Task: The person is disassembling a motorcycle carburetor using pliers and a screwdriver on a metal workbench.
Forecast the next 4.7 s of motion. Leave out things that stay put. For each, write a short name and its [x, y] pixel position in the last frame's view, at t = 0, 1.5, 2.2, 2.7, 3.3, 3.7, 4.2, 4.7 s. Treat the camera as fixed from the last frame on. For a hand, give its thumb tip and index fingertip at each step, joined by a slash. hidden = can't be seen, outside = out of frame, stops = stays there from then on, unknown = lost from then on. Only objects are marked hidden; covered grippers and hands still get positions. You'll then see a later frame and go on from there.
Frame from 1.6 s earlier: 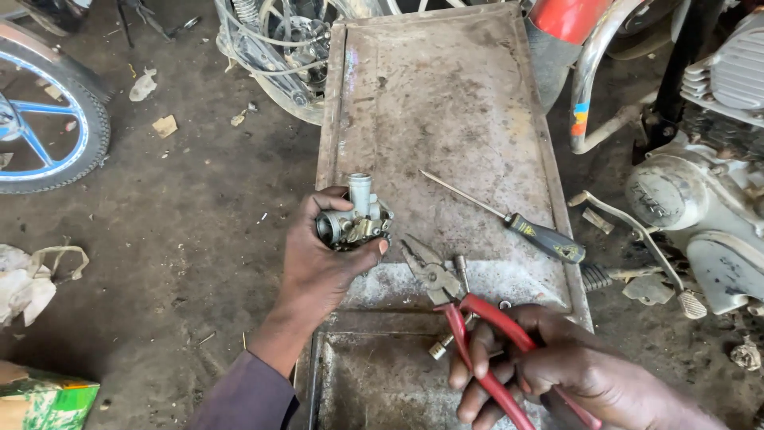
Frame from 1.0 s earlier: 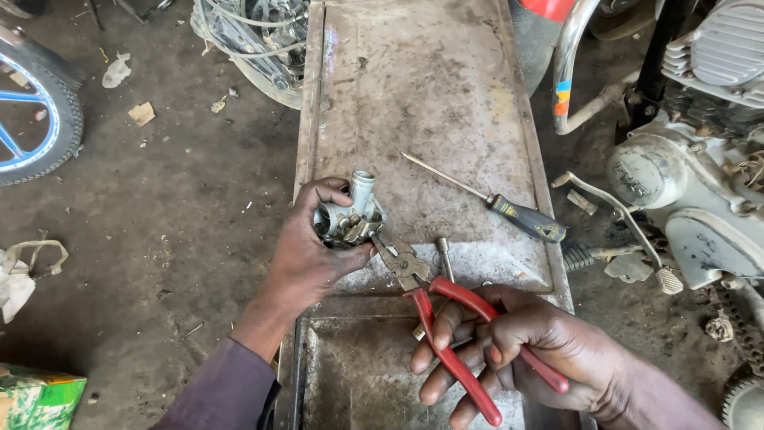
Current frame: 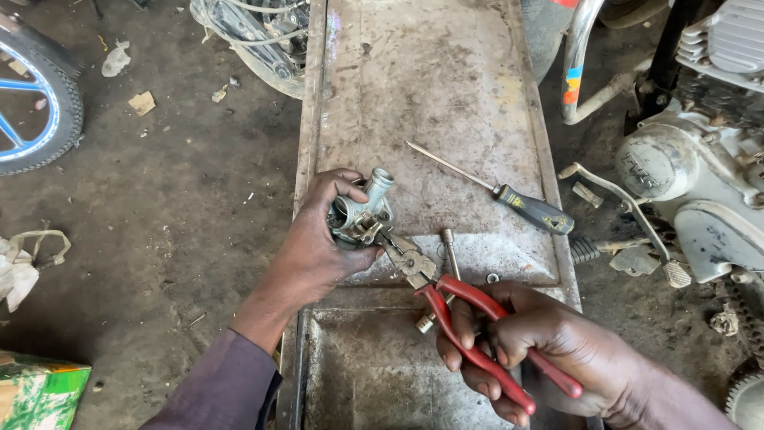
right hand: [507, 362]/[472, 342] [498, 365]/[441, 346] [493, 368]/[443, 349] [458, 363]/[434, 337] [475, 365]/[438, 352] [499, 374]/[429, 361] [470, 365]/[429, 348] [499, 368]/[432, 366]

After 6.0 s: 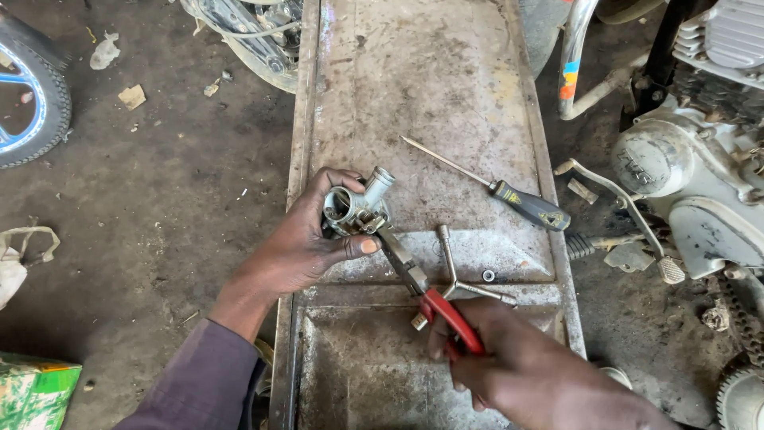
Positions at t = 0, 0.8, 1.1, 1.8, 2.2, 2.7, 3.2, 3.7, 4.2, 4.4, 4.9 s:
left hand: [375, 243]/[363, 198] [362, 207]/[360, 190] [365, 206]/[361, 189] [364, 210]/[361, 194] [366, 210]/[363, 191] [366, 210]/[363, 191] [375, 210]/[360, 193] [364, 220]/[359, 191] [368, 214]/[358, 190] [369, 214]/[359, 191] [358, 221]/[361, 194]
right hand: [460, 372]/[436, 359] [460, 373]/[430, 357] [489, 362]/[422, 344] [472, 359]/[429, 349] [497, 353]/[437, 338] [472, 367]/[427, 353] [496, 366]/[434, 344] [502, 352]/[447, 337] [499, 357]/[460, 337] [494, 362]/[435, 341] [500, 356]/[445, 340]

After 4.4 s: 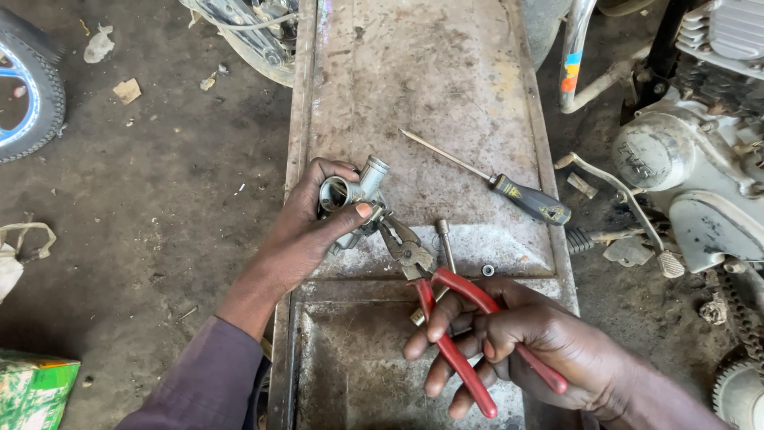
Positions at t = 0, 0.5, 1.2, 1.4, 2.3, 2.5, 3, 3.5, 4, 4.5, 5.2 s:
right hand: [494, 358]/[434, 337] [501, 352]/[445, 336] [502, 343]/[444, 331] [504, 347]/[445, 332] [465, 353]/[438, 350] [496, 360]/[444, 342] [491, 352]/[438, 346] [507, 345]/[448, 333] [502, 354]/[447, 343] [462, 359]/[435, 354] [509, 356]/[449, 339]

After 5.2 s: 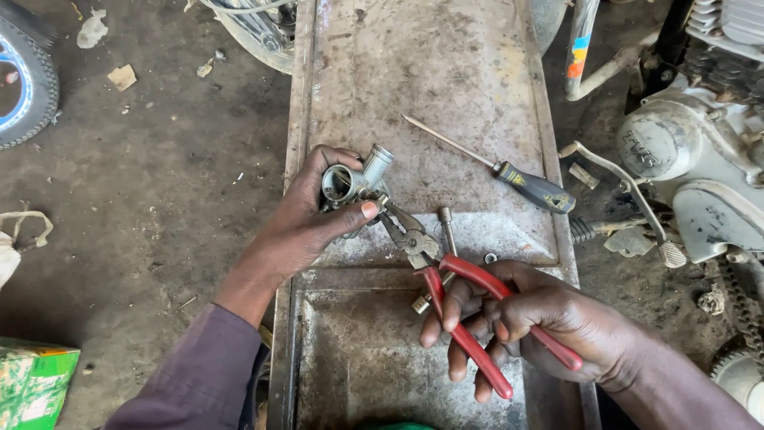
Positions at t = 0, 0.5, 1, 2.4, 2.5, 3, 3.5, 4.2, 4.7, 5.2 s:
right hand: [513, 344]/[451, 327] [499, 349]/[449, 326] [470, 348]/[442, 343] [470, 329]/[445, 319] [460, 335]/[439, 328] [513, 336]/[449, 331] [470, 338]/[435, 330] [458, 338]/[443, 338] [503, 330]/[450, 328] [496, 335]/[439, 329]

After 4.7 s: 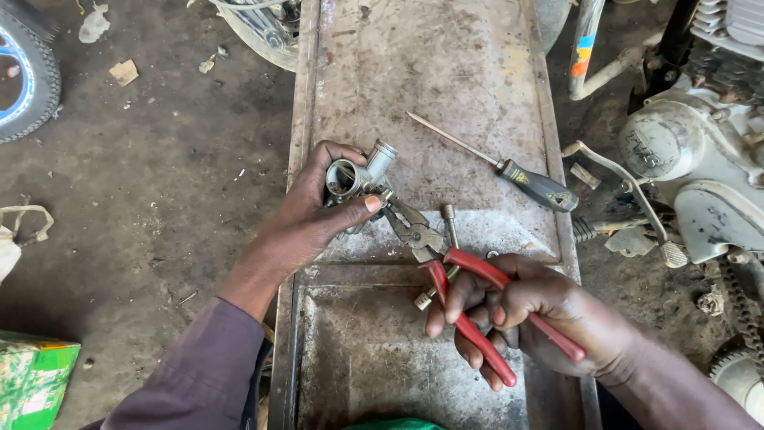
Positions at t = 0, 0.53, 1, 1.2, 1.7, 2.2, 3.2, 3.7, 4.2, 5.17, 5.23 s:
right hand: [507, 325]/[454, 323] [499, 330]/[443, 323] [464, 329]/[435, 337] [493, 335]/[440, 329] [454, 332]/[444, 340] [496, 334]/[447, 320] [498, 342]/[447, 330] [514, 338]/[452, 319] [473, 334]/[442, 332] [509, 319]/[457, 313] [510, 320]/[458, 311]

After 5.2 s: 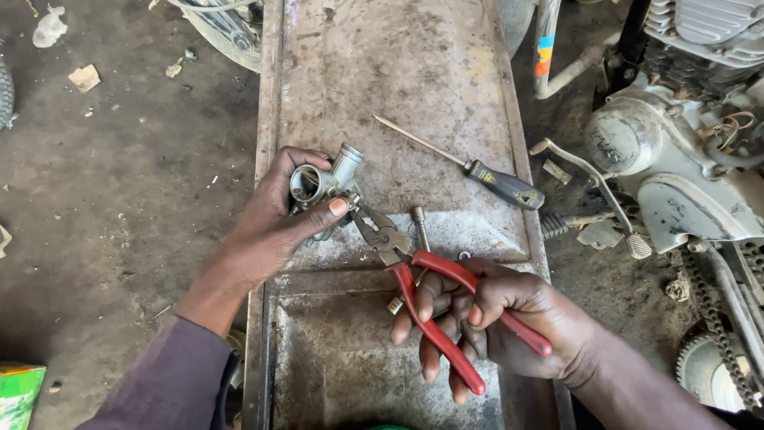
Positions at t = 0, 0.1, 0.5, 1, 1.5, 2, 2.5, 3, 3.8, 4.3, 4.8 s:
right hand: [474, 323]/[425, 318] [474, 323]/[425, 316] [476, 333]/[420, 331] [442, 336]/[416, 325] [472, 334]/[413, 332] [453, 334]/[420, 334] [477, 333]/[412, 330] [466, 336]/[405, 332] [477, 332]/[407, 324] [475, 331]/[413, 324] [481, 342]/[407, 339]

